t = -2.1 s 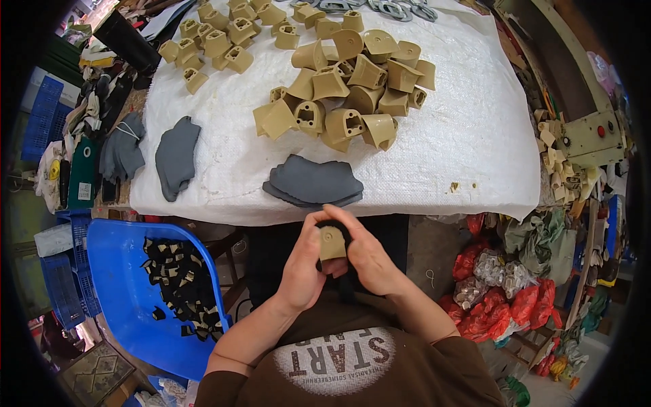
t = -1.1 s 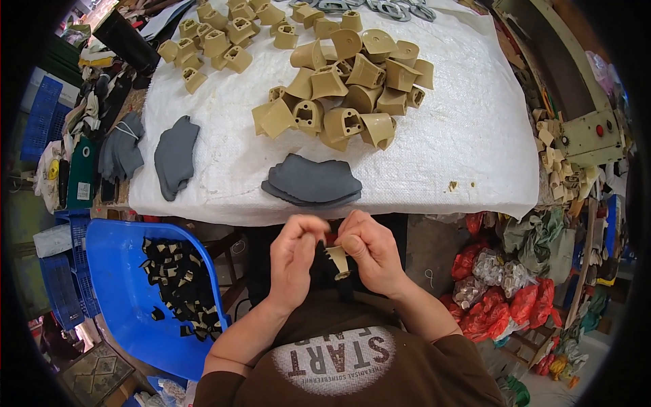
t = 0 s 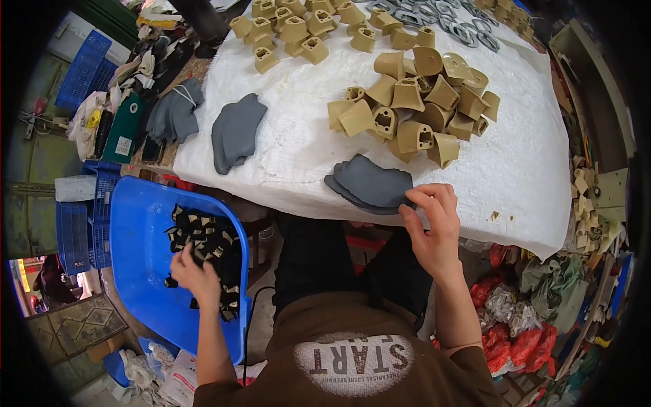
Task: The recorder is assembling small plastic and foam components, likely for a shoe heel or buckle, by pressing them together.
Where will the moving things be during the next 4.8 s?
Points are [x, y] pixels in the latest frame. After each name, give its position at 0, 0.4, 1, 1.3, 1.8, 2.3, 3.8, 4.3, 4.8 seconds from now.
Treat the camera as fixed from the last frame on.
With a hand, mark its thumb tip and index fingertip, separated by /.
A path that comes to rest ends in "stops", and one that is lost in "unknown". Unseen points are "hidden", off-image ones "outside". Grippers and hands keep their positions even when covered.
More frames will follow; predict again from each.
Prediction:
tan heel wrapped in black covering: [256, 284] [184, 296] stops
tan plastic heel block: [444, 150] [444, 150] [444, 150] [444, 150] [456, 156] [466, 190] [402, 239] [401, 237] [391, 259]
dark gray curved cover piece: [371, 183] [365, 178] [420, 183] [371, 205] [369, 197] [375, 215] [371, 227] [373, 238] [375, 248]
left hand: [205, 266]/[189, 246] [272, 226]/[273, 208] [365, 217]/[374, 194] [372, 205]/[392, 192] [356, 191]/[381, 184] [359, 205]/[383, 197] [365, 228]/[386, 207] [396, 253]/[388, 205] [387, 261]/[404, 249]
right hand: [403, 211]/[409, 197] [381, 195]/[386, 190] [434, 196]/[439, 190] [407, 218]/[423, 201] [457, 179]/[465, 149] [460, 201]/[475, 175] [393, 255]/[413, 227] [396, 250]/[402, 226] [384, 275]/[392, 247]

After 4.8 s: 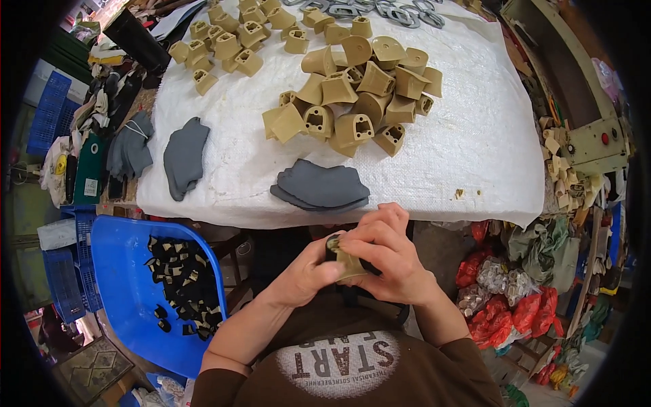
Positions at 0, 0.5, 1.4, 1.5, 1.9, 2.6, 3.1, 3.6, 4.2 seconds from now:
tan plastic heel block: [346, 259] [360, 247] [351, 261] [353, 258] [318, 235] [321, 236] [345, 254] [353, 258] [341, 255]
dark gray curved cover piece: [332, 249] [360, 252] [356, 262] [333, 265] [333, 225] [333, 236] [359, 251] [364, 247] [350, 246]
left hand: [342, 262]/[363, 245] [336, 274]/[334, 251] [355, 289]/[342, 269] [337, 287]/[326, 239] [328, 248]/[332, 222] [330, 243]/[325, 226] [338, 263]/[340, 212] [352, 267]/[353, 222] [334, 240]/[360, 224]
right hand: [345, 276]/[344, 247] [346, 267]/[358, 227] [344, 278]/[346, 247] [346, 276]/[347, 248] [358, 300]/[369, 238] [343, 256]/[342, 234] [362, 259]/[357, 227] [349, 254]/[342, 234] [355, 273]/[353, 269]

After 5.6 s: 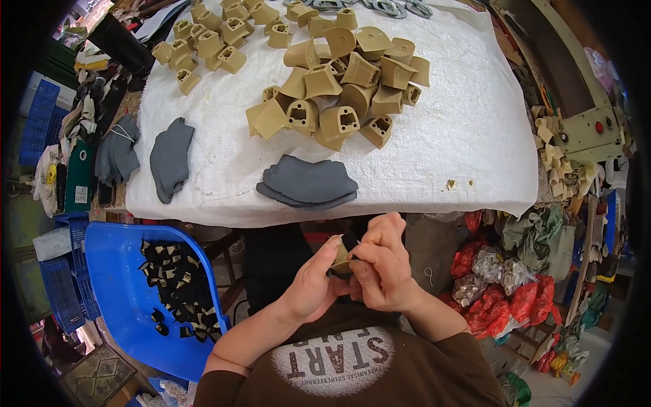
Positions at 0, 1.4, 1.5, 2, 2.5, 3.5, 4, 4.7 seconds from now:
tan plastic heel block: [341, 257] [347, 253] [354, 263] [343, 238] [351, 234] [339, 241] [354, 265] [330, 237]
dark gray curved cover piece: hidden [335, 253] [341, 261] [331, 234] [338, 228] [337, 232] [336, 227] [334, 221]
left hand: [328, 238]/[358, 244] [347, 259]/[348, 225] [356, 282]/[354, 230] [334, 245]/[344, 205] [342, 252]/[338, 206] [342, 240]/[327, 201] [348, 264]/[363, 237] [315, 222]/[337, 215]
right hand: [347, 263]/[351, 253] [351, 233]/[331, 227] [343, 238]/[336, 250] [382, 229]/[339, 210] [364, 232]/[347, 198] [350, 244]/[371, 224] [348, 250]/[340, 253] [341, 235]/[322, 208]

